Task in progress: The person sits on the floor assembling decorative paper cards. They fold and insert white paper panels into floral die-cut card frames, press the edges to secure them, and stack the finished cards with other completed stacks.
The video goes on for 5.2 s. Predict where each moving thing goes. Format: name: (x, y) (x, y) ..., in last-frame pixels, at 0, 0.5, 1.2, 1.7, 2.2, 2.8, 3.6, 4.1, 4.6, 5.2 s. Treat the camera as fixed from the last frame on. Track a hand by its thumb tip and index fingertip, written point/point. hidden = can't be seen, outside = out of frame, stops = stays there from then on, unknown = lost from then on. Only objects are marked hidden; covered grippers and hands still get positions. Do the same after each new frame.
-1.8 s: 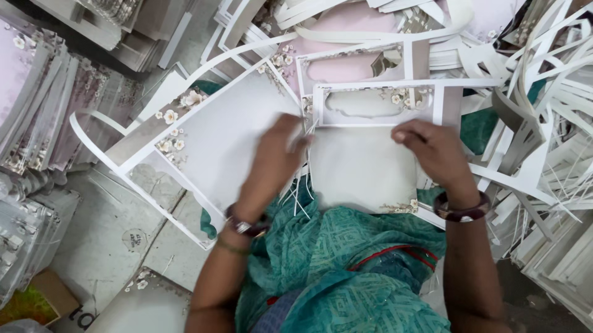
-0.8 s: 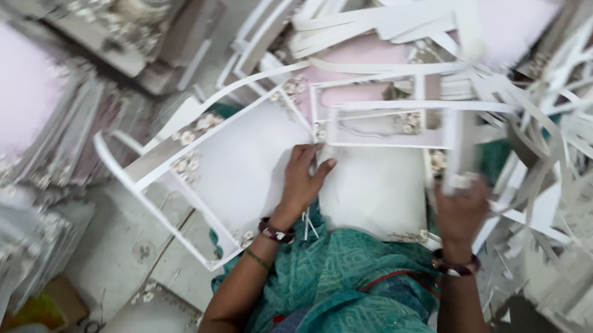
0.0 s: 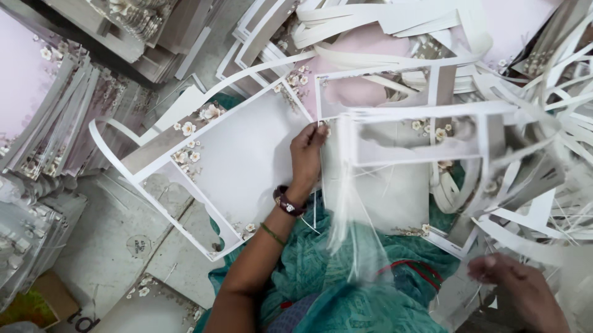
stack of grey floral cards: (375, 178) (367, 159) (392, 222) (369, 233) (363, 221) (362, 228) (377, 207) (381, 183) (396, 175) (365, 163)
white die-cut paper border offcut: (417, 139) (539, 161) (538, 199) (561, 237) (584, 247) (533, 243) outside (518, 139) (583, 167) (508, 153)
bundle of white die-cut frames with brown floral strip: (382, 91) (419, 93) (453, 192) (434, 243) (459, 238) (439, 214) (491, 199) (441, 135) (460, 129) (415, 104)
left hand: (326, 127)/(330, 124) (310, 140)/(316, 141) (362, 204)/(363, 201) (386, 327)/(406, 282) (384, 276)/(403, 258) (365, 215)/(366, 212) (423, 229)/(422, 219) (416, 188)/(431, 176) (359, 160)/(363, 148) (369, 153)/(365, 130)
right hand: (490, 261)/(474, 266) (433, 159)/(466, 106) (395, 200)/(404, 196) (403, 263)/(416, 263) (419, 257)/(418, 245) (393, 220)/(409, 222) (445, 209)/(444, 202) (403, 124)/(405, 125) (453, 147)/(444, 135) (420, 116)/(415, 101)

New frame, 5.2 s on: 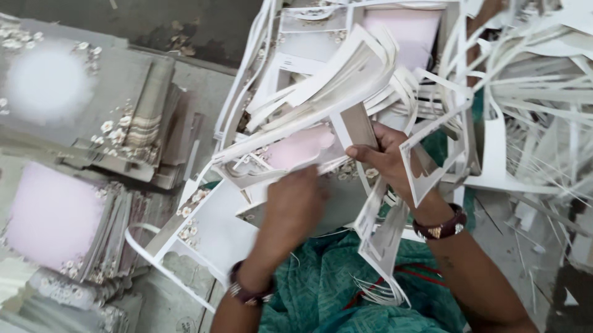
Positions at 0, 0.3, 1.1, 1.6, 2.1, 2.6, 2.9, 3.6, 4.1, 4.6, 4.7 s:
stack of grey floral cards: (326, 199) (324, 198) (303, 193) (306, 193) (319, 200) (301, 204) (355, 185) (385, 155) (401, 168) (514, 123) (516, 126)
white die-cut paper border offcut: (440, 148) (426, 153) (378, 184) (374, 148) (364, 193) (380, 197) (434, 216) (433, 241) (426, 246) (486, 235) (485, 238)
bundle of white die-cut frames with brown floral strip: (296, 148) (303, 151) (293, 132) (297, 136) (306, 145) (298, 143) (325, 122) (339, 83) (306, 115) (289, 113) (280, 117)
left hand: (324, 190)/(315, 173) (352, 177)/(347, 171) (327, 154)/(322, 144) (330, 159)/(327, 159) (320, 184)/(316, 177) (306, 169)/(300, 160) (251, 181)/(247, 173) (323, 139)/(335, 141) (249, 145)/(246, 141) (269, 161)/(250, 155) (267, 159)/(246, 148)
right hand: (351, 147)/(349, 137) (354, 139)/(350, 137) (335, 129)/(341, 137) (315, 134)/(323, 135) (337, 144)/(345, 137) (311, 182)/(306, 163) (374, 173)/(374, 152) (423, 159)/(433, 135) (447, 175)/(452, 149) (577, 147)/(558, 107) (578, 147)/(558, 109)

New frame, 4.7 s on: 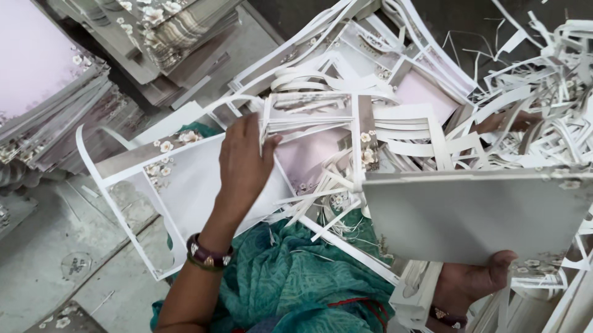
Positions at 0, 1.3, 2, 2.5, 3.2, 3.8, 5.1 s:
stack of grey floral cards: (475, 220) (379, 122) (335, 122) (339, 156) (254, 154) (155, 177) (239, 258)
white die-cut paper border offcut: (415, 294) (413, 207) (413, 219) (372, 233) (386, 235) (359, 214) (364, 195)
bundle of white die-cut frames with brown floral strip: (317, 113) (309, 116) (312, 137) stops
left hand: (280, 142)/(265, 121) (313, 130)/(316, 121) (319, 136)/(321, 123) (302, 130)/(299, 113) (206, 155)/(184, 140) (103, 202)/(86, 191) (219, 283)/(219, 277)
right hand: (511, 254)/(504, 222) (389, 162)/(393, 158) (351, 140)/(345, 139) (307, 152)/(297, 152) (314, 177)/(317, 161) (223, 159)/(220, 134) (280, 232)/(277, 221)

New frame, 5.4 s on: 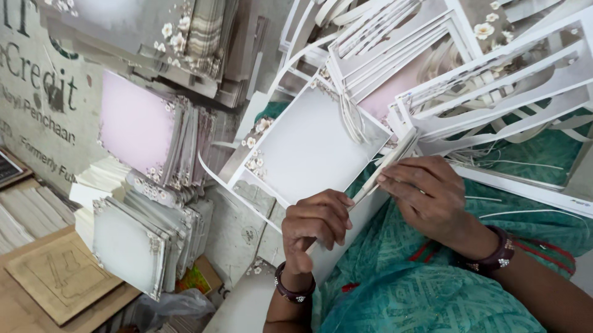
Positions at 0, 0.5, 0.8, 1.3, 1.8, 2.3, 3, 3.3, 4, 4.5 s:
stack of grey floral cards: (354, 205) (374, 219) (385, 218) (391, 221) (386, 217) (382, 221) (386, 219) (375, 216) (359, 218) (368, 220)
white die-cut paper border offcut: (491, 88) (491, 88) (491, 88) (491, 88) (491, 88) (491, 88) (491, 88) (508, 106) (520, 97) (520, 97)
left hand: (302, 264)/(324, 249) (338, 268)/(361, 254) (366, 273)/(374, 260) (383, 282)/(384, 264) (363, 269)/(376, 257) (356, 268)/(373, 259) (373, 263)/(381, 254) (342, 260)/(361, 252) (323, 249)/(344, 245) (335, 254)/(357, 249)
right hand: (394, 184)/(380, 177) (400, 217)/(388, 204) (406, 221)/(399, 211) (423, 187)/(423, 188) (504, 150)/(502, 142) (402, 206)/(401, 199) (408, 201)/(408, 197) (520, 106)/(522, 101) (381, 197)/(376, 185) (396, 211)/(387, 197)

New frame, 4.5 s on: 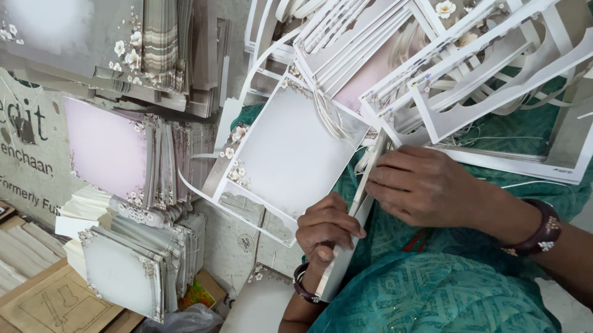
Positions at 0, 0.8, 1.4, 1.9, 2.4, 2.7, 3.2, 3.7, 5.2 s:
stack of grey floral cards: (354, 215) (357, 218) (358, 219) (359, 219) (363, 217) (362, 215) (361, 217) (359, 216) (335, 211)
white die-cut paper border offcut: (486, 79) (486, 79) (486, 79) (504, 70) (517, 74) (520, 82) (514, 81) (542, 49) (482, 64)
left hand: (323, 257)/(348, 244) (335, 259)/(356, 243) (339, 254)/(359, 241) (337, 260)/(355, 245) (339, 264)/(358, 248) (336, 264)/(355, 247) (339, 262)/(357, 247) (333, 263)/(354, 248) (302, 236)/(336, 219)
right hand: (382, 200)/(371, 188) (388, 178)/(381, 170) (384, 165)/(383, 159) (384, 182)/(380, 171) (400, 133)/(401, 125) (399, 151)/(400, 134) (390, 184)/(386, 173) (409, 112)/(423, 105) (381, 176)/(375, 168)

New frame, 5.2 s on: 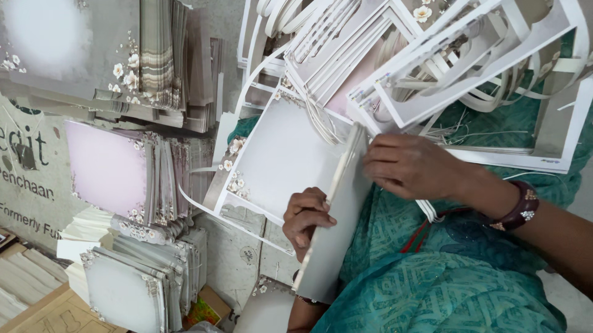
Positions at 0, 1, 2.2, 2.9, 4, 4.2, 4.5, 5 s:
stack of grey floral cards: (334, 215) (371, 226) (386, 231) (394, 230) (377, 232) (372, 230) (376, 232) (388, 233)
white die-cut paper border offcut: (463, 65) (485, 75) (497, 48) (506, 60) (518, 69) stops
left hand: (302, 241)/(336, 222) (344, 259)/(382, 230) (414, 270)/(421, 244) (417, 271)/(425, 243) (346, 260)/(369, 230) (341, 260)/(364, 230) (350, 259)/(373, 234) (398, 270)/(402, 237)
right hand: (376, 178)/(370, 171) (412, 176)/(401, 170) (454, 127)/(456, 122) (448, 161)/(441, 162) (426, 192)/(407, 188) (402, 198)/(382, 190) (419, 215)/(402, 208) (439, 228)/(424, 215)

